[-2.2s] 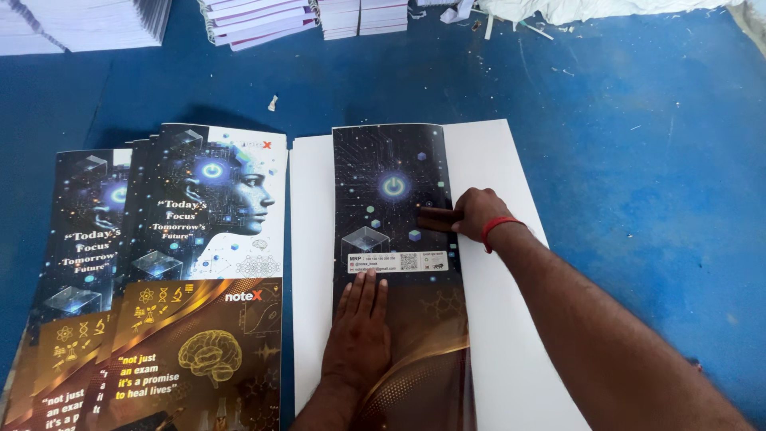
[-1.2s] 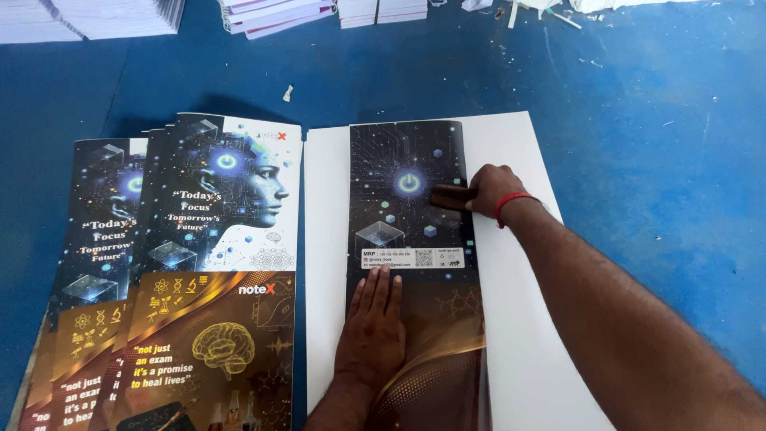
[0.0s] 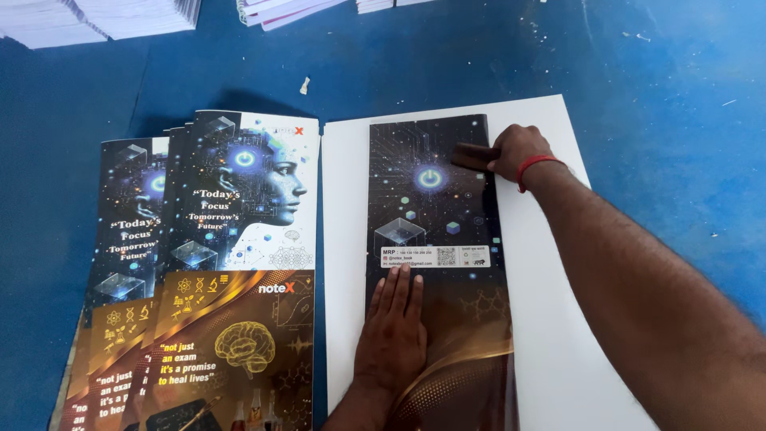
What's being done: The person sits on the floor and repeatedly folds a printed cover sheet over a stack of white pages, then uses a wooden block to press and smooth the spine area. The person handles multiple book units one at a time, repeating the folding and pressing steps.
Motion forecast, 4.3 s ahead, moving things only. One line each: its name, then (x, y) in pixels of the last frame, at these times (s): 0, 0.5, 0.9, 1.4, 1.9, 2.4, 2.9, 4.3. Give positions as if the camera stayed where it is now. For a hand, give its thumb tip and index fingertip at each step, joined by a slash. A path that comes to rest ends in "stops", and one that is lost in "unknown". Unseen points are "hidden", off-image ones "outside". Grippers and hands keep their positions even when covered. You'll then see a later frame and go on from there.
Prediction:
dark wooden block: (475, 157) (473, 143) (474, 136) (476, 124) (483, 109) (499, 107) (485, 125) (480, 188)
right hand: (491, 166)/(494, 157) (488, 154)/(493, 144) (487, 147)/(493, 138) (489, 135)/(497, 127) (490, 123)/(502, 116) (503, 118)/(512, 114) (497, 134)/(501, 128) (497, 193)/(497, 189)

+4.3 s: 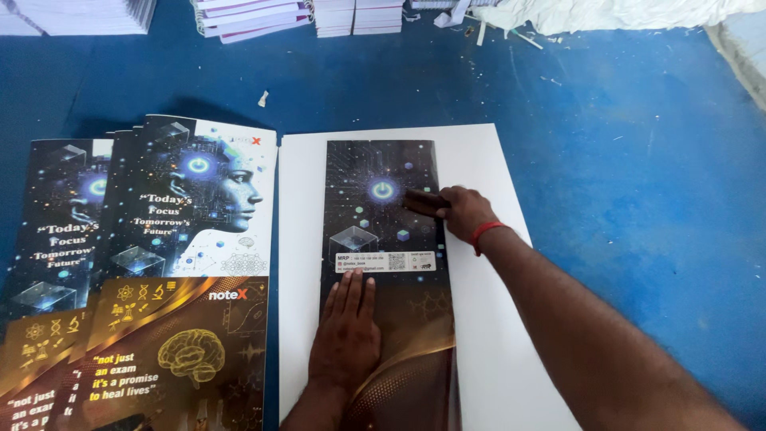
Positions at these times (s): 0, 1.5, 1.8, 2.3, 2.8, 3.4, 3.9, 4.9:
dark wooden block: (426, 204) (432, 262) (432, 288) (431, 314) (431, 324) (434, 342) (443, 320) (447, 324)
right hand: (440, 208)/(440, 205) (448, 269)/(447, 262) (450, 294)/(448, 286) (451, 321)/(445, 311) (455, 330)/(445, 319) (442, 354)/(446, 343) (456, 334)/(460, 320) (461, 341)/(467, 334)

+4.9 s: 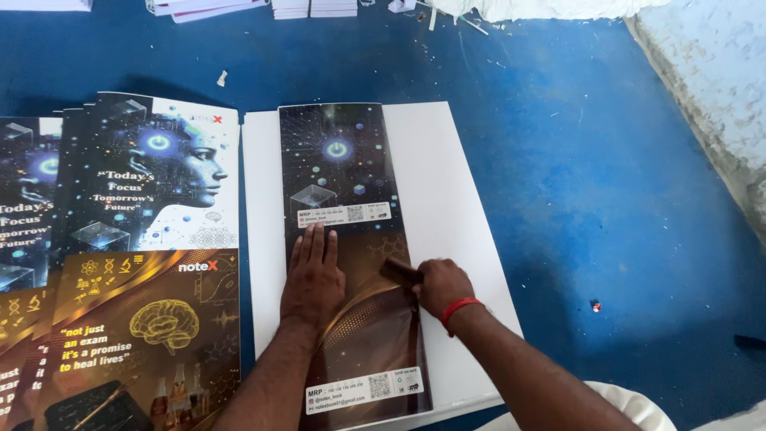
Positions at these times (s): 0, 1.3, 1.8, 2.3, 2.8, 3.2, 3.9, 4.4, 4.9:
dark wooden block: (403, 274) (404, 314) (401, 312) (408, 316) (412, 358) (414, 397) (443, 363) (413, 350) (426, 275)
folded book with printed cover: (345, 230) (346, 230) (345, 234) (350, 241) (351, 248) (350, 252) (345, 262) stops
left hand: (335, 266)/(330, 231) (336, 269)/(330, 235) (362, 293)/(343, 251) (375, 354)/(379, 310) (371, 357)/(379, 312) (372, 353)/(377, 313) (375, 360)/(376, 320) outside/(378, 332) (406, 430)/(379, 333)
right hand: (416, 287)/(422, 282) (419, 328)/(422, 318) (420, 327)/(423, 319) (420, 332)/(426, 324) (427, 362)/(430, 364) (431, 405)/(429, 406) (452, 388)/(453, 381) (437, 356)/(430, 348) (427, 297)/(435, 290)

